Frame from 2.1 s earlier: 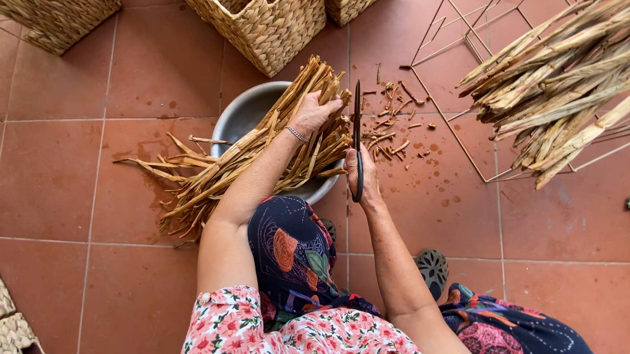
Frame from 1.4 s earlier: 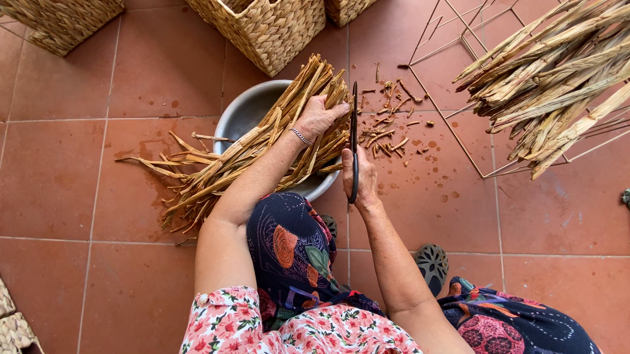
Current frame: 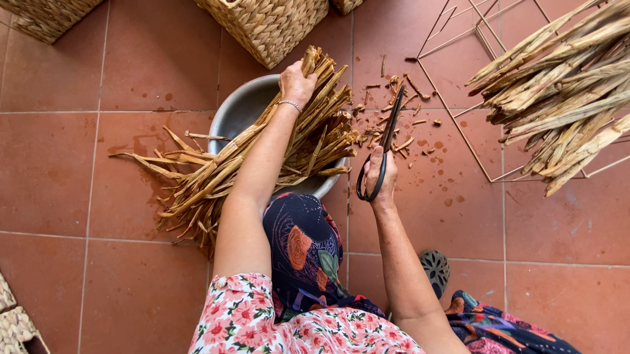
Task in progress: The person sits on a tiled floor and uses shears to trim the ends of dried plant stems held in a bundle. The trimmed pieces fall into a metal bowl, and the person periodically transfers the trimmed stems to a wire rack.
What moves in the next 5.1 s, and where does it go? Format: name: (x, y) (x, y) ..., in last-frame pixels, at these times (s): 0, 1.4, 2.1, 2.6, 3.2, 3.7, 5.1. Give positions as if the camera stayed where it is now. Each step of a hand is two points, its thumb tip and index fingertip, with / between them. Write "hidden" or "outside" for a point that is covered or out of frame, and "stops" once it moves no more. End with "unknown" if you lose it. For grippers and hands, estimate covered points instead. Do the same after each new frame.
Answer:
black metal shears: (386, 144) (362, 150) (378, 147) (366, 150) (358, 148) (376, 147) (355, 149)
bundle of dried brown stems: (274, 133) (282, 145) (266, 137) (274, 135) (275, 144) stops
left hand: (314, 75)/(309, 71) (355, 110)/(355, 107) (292, 74)/(283, 73) (303, 78)/(301, 74) (350, 108)/(349, 100) (312, 83)/(308, 84) (344, 110)/(343, 105)
right hand: (378, 148)/(370, 148) (355, 155)/(356, 152) (370, 151)/(364, 153) (358, 155)/(355, 151) (353, 154)/(350, 148) (369, 149)/(362, 154) (349, 155)/(352, 147)

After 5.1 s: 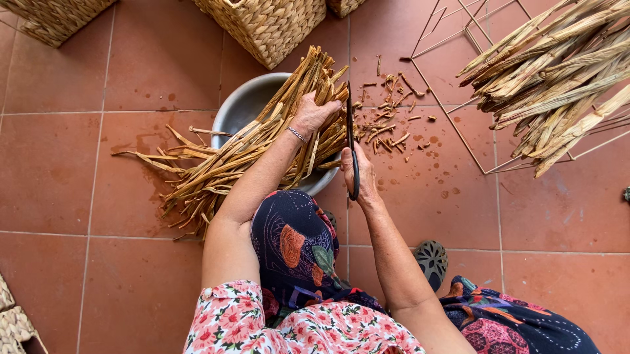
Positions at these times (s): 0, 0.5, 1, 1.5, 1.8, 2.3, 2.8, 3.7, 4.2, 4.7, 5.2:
black metal shears: (350, 143) (354, 146) (372, 142) (369, 142) (360, 144) (349, 141) (351, 142) (369, 140) (353, 138) (346, 142) (347, 145)
left hand: (339, 104)/(338, 100) (340, 105)/(339, 102) (311, 80)/(304, 78) (309, 83)/(301, 83) (310, 90)/(299, 93) (332, 100)/(329, 99) (341, 110)/(338, 108) (301, 67)/(296, 61) (318, 83)/(317, 71) (334, 106)/(333, 94) (335, 109)/(331, 104)
right hand: (345, 148)/(347, 141) (346, 150)/(348, 157) (364, 144)/(360, 156) (360, 146)/(356, 150) (352, 151)/(350, 160) (347, 146)/(342, 151) (347, 148)/(345, 154) (364, 144)/(359, 147) (347, 145)/(345, 141) (339, 147)/(343, 137) (340, 150)/(343, 153)

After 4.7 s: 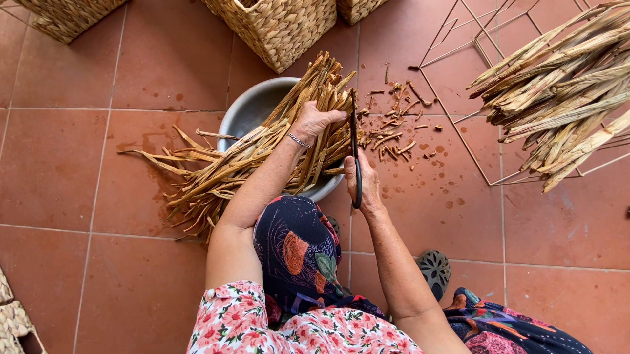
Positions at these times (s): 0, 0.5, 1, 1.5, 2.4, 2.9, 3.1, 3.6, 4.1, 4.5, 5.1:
black metal shears: (355, 150) (356, 154) (378, 150) (371, 149) (356, 148) (352, 153) (354, 154) (390, 145) (379, 146) (356, 146) (359, 147)
bundle of dried brown stems: (280, 146) (279, 147) (273, 132) (277, 130) (283, 145) (281, 147) (280, 148) (279, 130) (279, 129) (294, 135) (286, 146)
left hand: (344, 114)/(343, 102) (345, 116)/(341, 112) (297, 71)/(294, 64) (308, 75)/(303, 71) (341, 113)/(339, 107) (344, 116)/(344, 114) (342, 118)/(341, 116) (303, 69)/(300, 69) (306, 71)/(300, 65) (328, 96)/(327, 89) (344, 117)/(342, 105)
right hand: (348, 156)/(352, 145) (348, 158)/(351, 161) (367, 154)/(367, 160) (360, 155)/(361, 150) (350, 153)/(353, 145) (344, 158)/(350, 150) (347, 159)/(348, 155) (384, 148)/(377, 147) (371, 149)/(367, 146) (352, 152)/(353, 141) (352, 154)/(353, 150)

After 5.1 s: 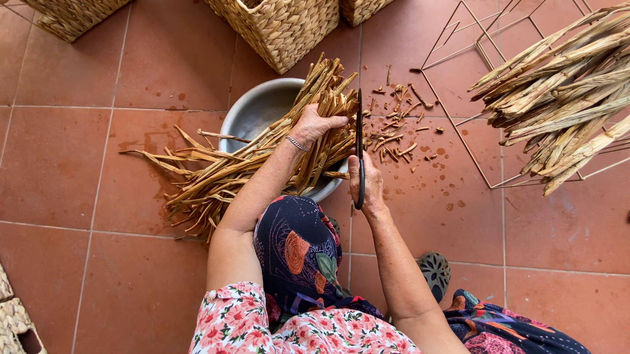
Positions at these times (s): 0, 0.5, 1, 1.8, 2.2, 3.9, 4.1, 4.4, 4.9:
black metal shears: (359, 150) (375, 149) (373, 151) (362, 142) (356, 147) (330, 208) stops
bundle of dried brown stems: (286, 148) (277, 136) (278, 140) (288, 143) (290, 144) (356, 150) (373, 146) (380, 148) (294, 112)
left hand: (344, 120)/(343, 108) (297, 74)/(290, 72) (319, 88)/(312, 78) (342, 121)/(342, 113) (346, 119)/(344, 115) unknown
right hand: (352, 157)/(353, 153) (369, 151)/(362, 153) (366, 153)/(361, 155) (358, 147)/(355, 144) (349, 153)/(354, 147) (312, 227)/(332, 126) (321, 215)/(350, 122) (330, 201)/(334, 151) (379, 143)/(384, 145)

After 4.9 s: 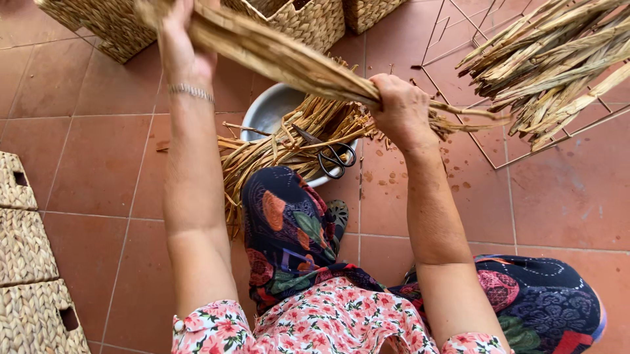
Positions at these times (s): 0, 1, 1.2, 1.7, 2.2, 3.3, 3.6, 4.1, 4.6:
black metal shears: (325, 149) (325, 149) (325, 149) (325, 149) (325, 149) (325, 149) (323, 135) (317, 141) (368, 129)
bundle of dried brown stems: (295, 65) (371, 110) (348, 96) (303, 96) (271, 96) (303, 76) (300, 67) (300, 73) (306, 65)
left hand: outside (362, 131)/(369, 73) (347, 100)/(356, 89) (312, 85)/(315, 79) (275, 64)/(272, 64) (319, 71)/(314, 73) (320, 70)/(316, 66) (322, 69)/(318, 64) (324, 63)/(316, 50)
right hand: (369, 89)/(374, 91) (361, 110)/(365, 102) (379, 96)/(397, 71) (325, 146)/(329, 132) (336, 130)/(333, 132) (431, 103)/(435, 100) (329, 151)/(332, 137) (329, 160)/(328, 148) (368, 146)/(372, 135)

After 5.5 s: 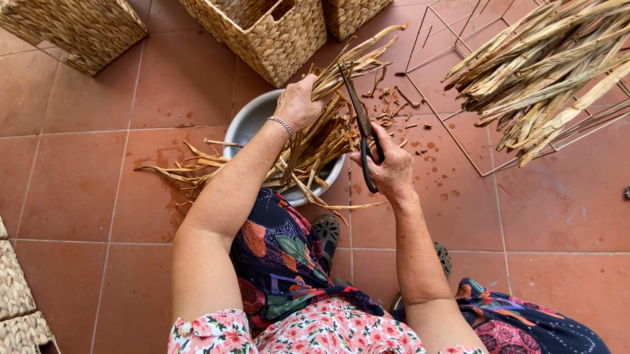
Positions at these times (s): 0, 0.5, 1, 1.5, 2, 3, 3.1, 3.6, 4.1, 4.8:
black metal shears: (363, 128) (376, 120) (375, 121) (375, 121) (376, 121) (386, 127) (397, 125) (380, 137) (394, 138) (367, 146)
bundle of dried brown stems: (315, 96) (317, 95) (322, 100) (310, 92) (312, 94) (312, 93) (311, 93) (298, 89) (293, 92) (291, 93)
left hand: (330, 94)/(320, 86) (321, 96)/(322, 75) (324, 105)/(331, 87) (324, 89)/(316, 79) (326, 94)/(316, 82) (328, 93)/(315, 80) (327, 92)/(315, 78) (320, 83)/(319, 77) (314, 81)/(312, 78) (313, 80)/(312, 75)
right hand: (349, 156)/(373, 120) (364, 148)/(385, 117) (362, 143)/(376, 118) (361, 147)/(382, 119) (357, 147)/(385, 116) (372, 143)/(371, 133) (381, 144)/(384, 130) (396, 146)/(366, 134) (406, 137)/(380, 135) (383, 144)/(355, 142)

